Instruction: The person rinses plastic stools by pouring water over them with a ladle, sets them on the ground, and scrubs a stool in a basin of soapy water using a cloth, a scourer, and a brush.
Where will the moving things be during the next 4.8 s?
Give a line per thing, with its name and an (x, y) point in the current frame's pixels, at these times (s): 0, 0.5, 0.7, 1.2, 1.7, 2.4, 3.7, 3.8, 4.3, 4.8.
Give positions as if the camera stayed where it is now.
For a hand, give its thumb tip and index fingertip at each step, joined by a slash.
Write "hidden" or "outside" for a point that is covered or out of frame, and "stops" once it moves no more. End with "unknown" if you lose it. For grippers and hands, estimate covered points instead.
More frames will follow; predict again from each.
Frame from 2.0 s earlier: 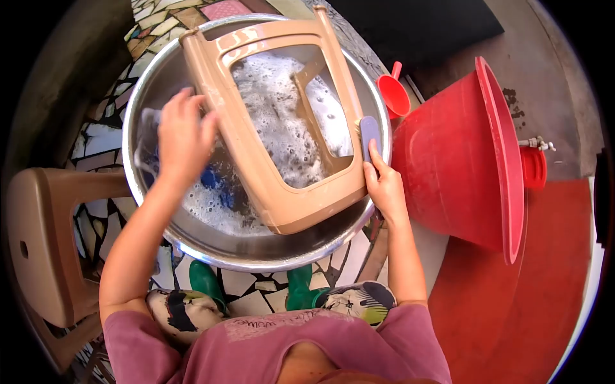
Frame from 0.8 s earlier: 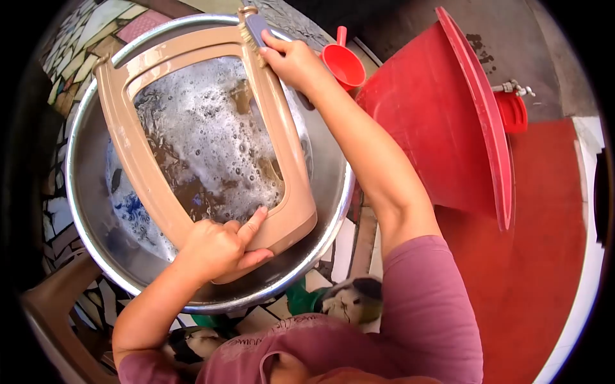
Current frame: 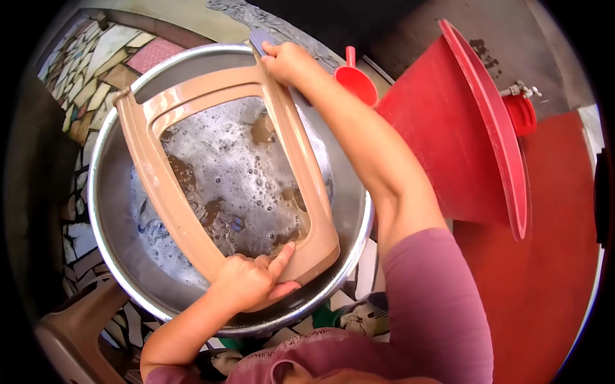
tan plastic stool: (229, 173) (223, 177) (227, 176) (213, 177) (212, 181) (217, 178) (208, 181) (209, 180) stops
purple scrub brush: (269, 52) (273, 65) (294, 89) (250, 105) (178, 130) (194, 115) (174, 183) (160, 149) (153, 80) (154, 114)
right hand: (271, 61)/(272, 46) (271, 72)/(271, 54) (285, 99)/(289, 81) (242, 127)/(241, 103) (202, 153)/(195, 126) (216, 136)/(213, 111) (187, 187)/(168, 164) (176, 163)/(164, 140) (148, 90)/(157, 75) (153, 121)/(151, 101)

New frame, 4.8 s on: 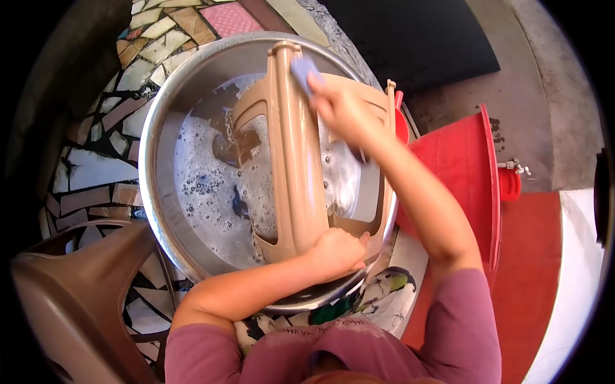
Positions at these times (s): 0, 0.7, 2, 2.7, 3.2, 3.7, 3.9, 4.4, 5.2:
tan plastic stool: (307, 158) (307, 168) (352, 197) (328, 176) (322, 174) stops
purple scrub brush: (312, 84) (301, 81) (407, 198) (393, 163) (394, 131) (399, 129) (396, 129) (395, 124) (391, 154)
left hand: (363, 267)/(363, 233) (357, 257)/(355, 240) (377, 233)/(357, 227) (359, 249)/(348, 231) (359, 248)/(350, 226) stops
right hand: (314, 91)/(310, 71) (304, 100)/(302, 78) (401, 223)/(406, 200) (391, 163)/(395, 147) (389, 139)/(391, 127) (394, 134)/(396, 121) (392, 142)/(392, 128) (388, 134)/(391, 121) (389, 165)/(391, 150)

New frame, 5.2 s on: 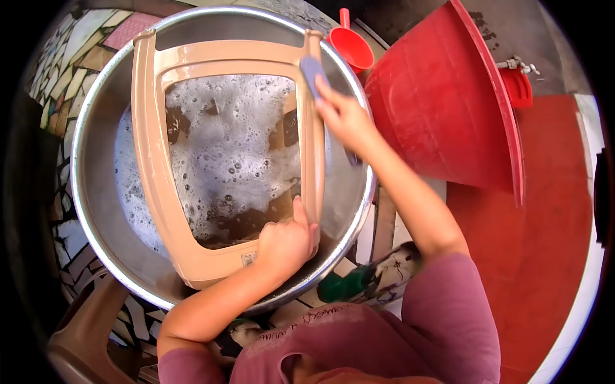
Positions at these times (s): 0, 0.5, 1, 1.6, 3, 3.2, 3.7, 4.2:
tan plastic stool: (231, 154) (235, 164) (233, 211) (237, 204) (236, 213) (233, 215) (240, 209) (248, 208)
purple scrub brush: (318, 86) (325, 198) (319, 207) (266, 257) (281, 262) (253, 284) (270, 281) (275, 250)
left hand: (314, 226)/(295, 199) (309, 225)/(295, 204) (211, 171)/(196, 160) (169, 166)/(157, 148) (175, 171)/(156, 149) (171, 176)/(154, 154) (152, 170)/(164, 149) (154, 167)/(163, 150)
right hand: (319, 103)/(319, 81) (330, 201)/(327, 174) (322, 242)/(319, 217) (284, 277)/(270, 259) (290, 284)/(278, 270) (279, 292)/(256, 286) (280, 292)/(260, 283) (284, 281)/(273, 262)

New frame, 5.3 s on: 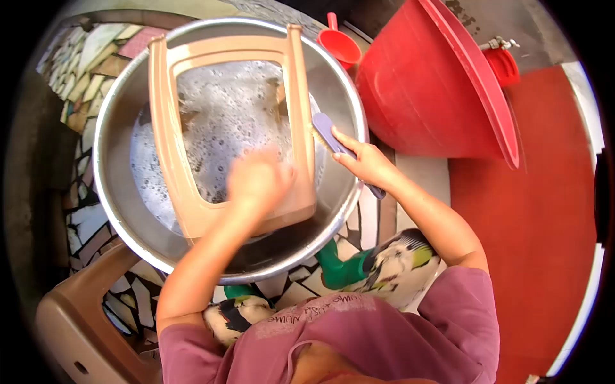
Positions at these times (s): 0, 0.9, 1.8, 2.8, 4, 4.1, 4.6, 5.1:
tan plastic stool: (233, 132) (262, 139) (268, 122) (212, 136) (220, 145) (218, 146) (207, 154) (216, 148)
purple scrub brush: (336, 141) (333, 124) (337, 153) (297, 171) (260, 189) (255, 198) (269, 154) (284, 138)
left hand: (286, 164)/(265, 151) (232, 159)/(240, 167) (170, 131)/(165, 159) (132, 158)/(118, 150) (227, 193)/(244, 188) (225, 195)/(243, 190) stops
right hand: (338, 157)/(336, 129) (333, 117)/(326, 119) (348, 123)/(340, 122) (310, 180)/(300, 171) (275, 192)/(260, 181) (273, 198)/(260, 190) (275, 169)/(267, 161) (285, 149)/(285, 144)

